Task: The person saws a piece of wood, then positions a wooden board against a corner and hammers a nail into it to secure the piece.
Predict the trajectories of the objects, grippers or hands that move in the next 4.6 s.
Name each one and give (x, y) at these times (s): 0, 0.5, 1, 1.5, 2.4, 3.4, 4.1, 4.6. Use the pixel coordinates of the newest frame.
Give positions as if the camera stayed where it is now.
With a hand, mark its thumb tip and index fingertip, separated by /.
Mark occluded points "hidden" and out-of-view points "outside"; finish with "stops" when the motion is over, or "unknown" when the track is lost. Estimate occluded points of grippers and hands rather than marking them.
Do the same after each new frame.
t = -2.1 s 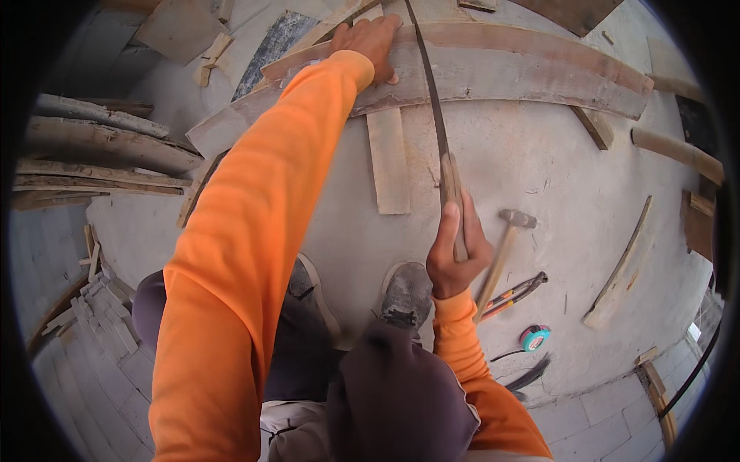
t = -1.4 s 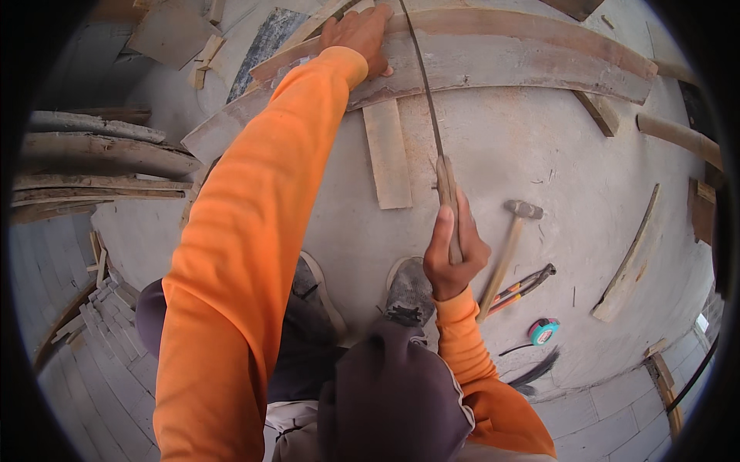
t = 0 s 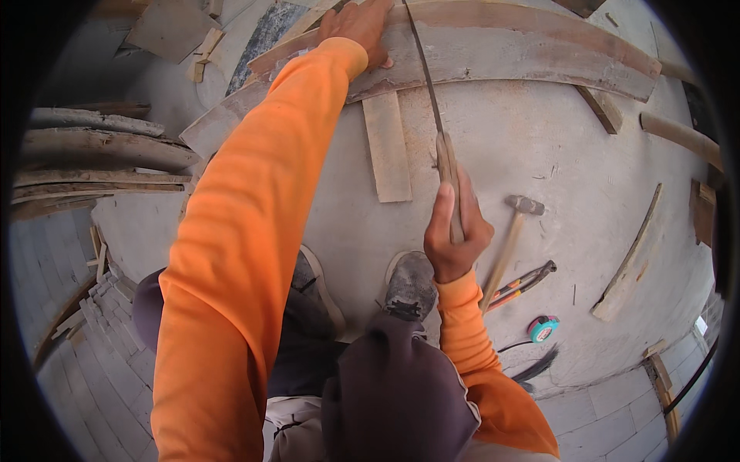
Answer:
hand saw with wooden handle: (438, 119) (440, 99) (435, 64) (433, 59) (432, 76) (437, 68) (447, 192) (451, 192)
right hand: (446, 189)/(461, 164) (445, 160)/(462, 137) (442, 115)/(458, 93) (436, 102)/(450, 82) (437, 126)/(450, 103) (444, 109)/(457, 89) (453, 284)/(462, 262) (455, 282)/(463, 259)

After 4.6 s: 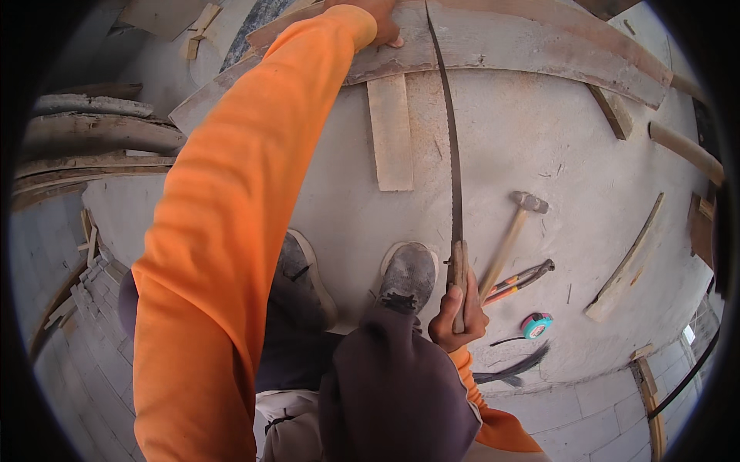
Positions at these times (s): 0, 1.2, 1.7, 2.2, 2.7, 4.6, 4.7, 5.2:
hand saw with wooden handle: (457, 185) (452, 81) (450, 74) (449, 84) (439, 92) (433, 187) (431, 182) (420, 143)
wide reddish-grey wooden board: (527, 35) (532, 36) (534, 38) (533, 37) (532, 30) (498, 18) stops
left hand: (390, 36)/outside (398, 37)/outside (396, 40)/outside (396, 38)/outside (386, 36)/outside (354, 41)/outside (353, 40)/outside (361, 42)/outside
right hand: (456, 278)/(465, 255) (461, 140)/(474, 120) (458, 124)/(468, 105) (457, 146)/(470, 127) (448, 141)/(460, 122) (441, 268)/(454, 245) (440, 260)/(453, 237) (437, 212)/(448, 189)

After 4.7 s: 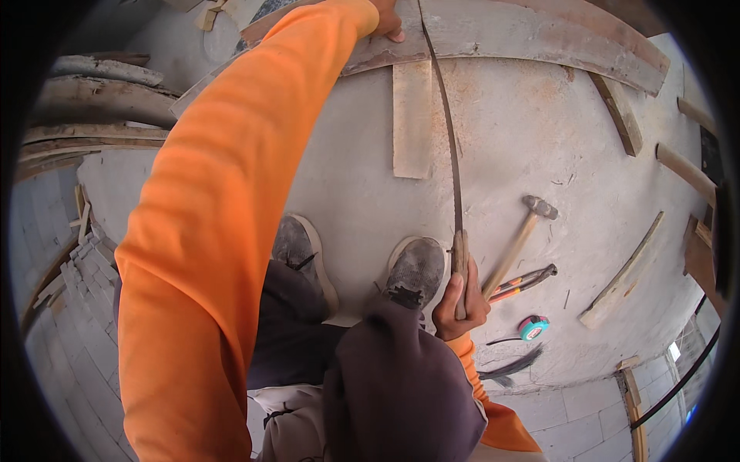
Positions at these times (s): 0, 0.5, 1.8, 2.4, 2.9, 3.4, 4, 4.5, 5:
hand saw with wooden handle: (456, 179) (448, 138) (449, 156) (457, 91) (447, 97) (468, 120) (444, 175) (423, 160) (434, 129)
left hand: (389, 26)/outside (397, 30)/outside (390, 24)/outside (395, 19)/outside (391, 19)/outside (402, 36)/outside (396, 30)/outside (390, 23)/outside (395, 27)/outside
right hand: (458, 258)/(472, 235) (460, 209)/(473, 188) (460, 259)/(471, 239) (455, 173)/(469, 152) (452, 165)/(465, 146) (465, 188)/(476, 167) (468, 247)/(477, 228) (466, 252)/(474, 231) (466, 230)/(475, 210)

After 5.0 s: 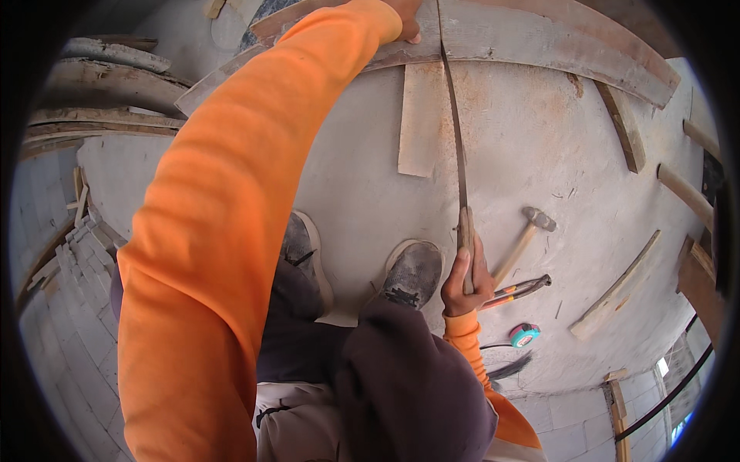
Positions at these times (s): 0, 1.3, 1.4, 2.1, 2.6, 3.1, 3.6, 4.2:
hand saw with wooden handle: (461, 167) (559, 275) (561, 300) (559, 299) (548, 310) stops
wide reddish-grey wooden board: (555, 35) (571, 66) (571, 66) (571, 66) (575, 77) (556, 94) (519, 129) (537, 130)
short reddish-grey board offcut: hidden (385, 42) (336, 34) (192, 188) (169, 180) stops
long narrow wooden batten: hidden outside outside outside outside outside outside (498, 32)
left hand: (411, 31)/outside (392, 35)/outside (379, 29)/outside (256, 122)/(243, 121) (211, 161)/(205, 159) (250, 120)/(243, 105) (322, 34)/(306, 23) (333, 105)/(335, 82)
right hand: (466, 238)/(476, 219) (501, 309)/(529, 309) (499, 321)/(525, 324) (525, 300)/(545, 286) (570, 112)/(569, 125) (575, 135)/(557, 123) (513, 181)/(501, 167) (516, 175)/(503, 163)

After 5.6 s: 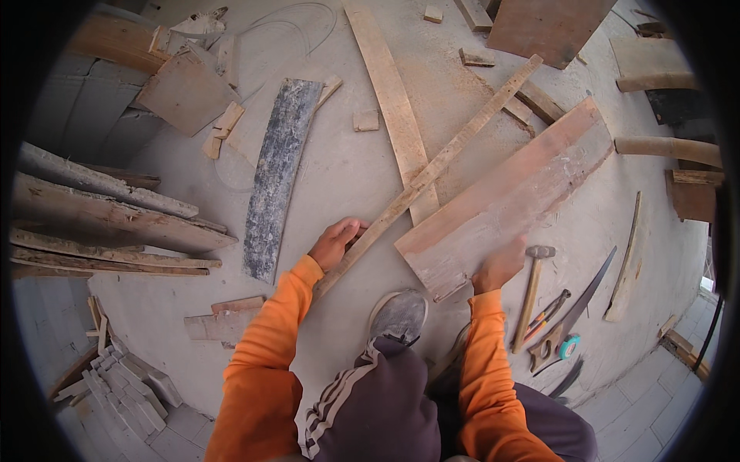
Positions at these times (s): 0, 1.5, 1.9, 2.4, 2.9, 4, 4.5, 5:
wide reddish-grey wooden board: (511, 199) (502, 186) (497, 173) (496, 166) (494, 172) (467, 168) (491, 175) (509, 172)
long narrow wooden batten: (430, 176) (482, 163) (473, 145) (473, 144) (474, 152) (450, 138) (472, 127) (455, 124)
left hand: (357, 220)/(370, 227) (402, 287)/(383, 254) (391, 272)/(377, 248) (385, 276)/(378, 252) (385, 290)/(370, 265) (337, 306)/(333, 288) (353, 282)/(354, 260) (345, 257)/(361, 249)
right hand: (523, 237)/(504, 238) (497, 230)/(478, 226) (483, 231)/(464, 228) (491, 227)/(471, 230) (485, 229)/(463, 234) (533, 123)/(503, 121) (554, 133)/(533, 126) (602, 133)/(583, 126)

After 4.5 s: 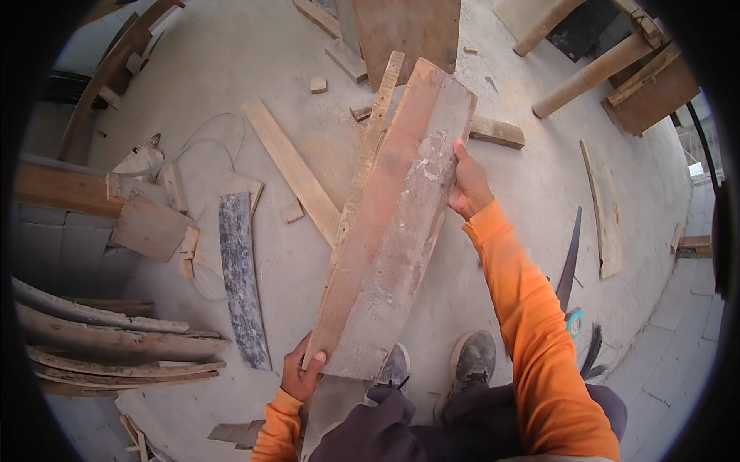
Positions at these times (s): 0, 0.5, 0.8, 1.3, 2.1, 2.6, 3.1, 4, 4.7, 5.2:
wide reddish-grey wooden board: (395, 219) (420, 206) (437, 203) (478, 175) (393, 240) (381, 253) (346, 237) (326, 212) (356, 269) (367, 259)
long narrow wooden batten: (355, 191) (348, 191) (353, 212) (360, 318) (258, 439) (318, 380) (350, 272) (330, 258) (373, 301) (382, 287)
long pale wooden plank: (301, 179) (301, 179) (301, 179) (301, 179) (301, 179) (301, 179) (301, 179) (395, 180) (453, 142) (453, 143)
left hand: (320, 351)/(319, 332) (308, 333)/(323, 322) (303, 326)/(321, 313) (370, 340)/(353, 311) (337, 357)/(340, 370) (307, 365)/(315, 390) (272, 367)/(287, 391) (265, 359)/(281, 380) (272, 381)/(274, 401) (286, 361)/(288, 379)
right hand: (455, 144)/(436, 147) (495, 118)/(478, 121) (515, 108)/(499, 110) (558, 112)/(544, 114) (476, 167)/(463, 169) (477, 167)/(477, 169) (426, 142)/(420, 139) (442, 229)/(445, 191) (489, 195)/(490, 173) (461, 182)/(458, 178)

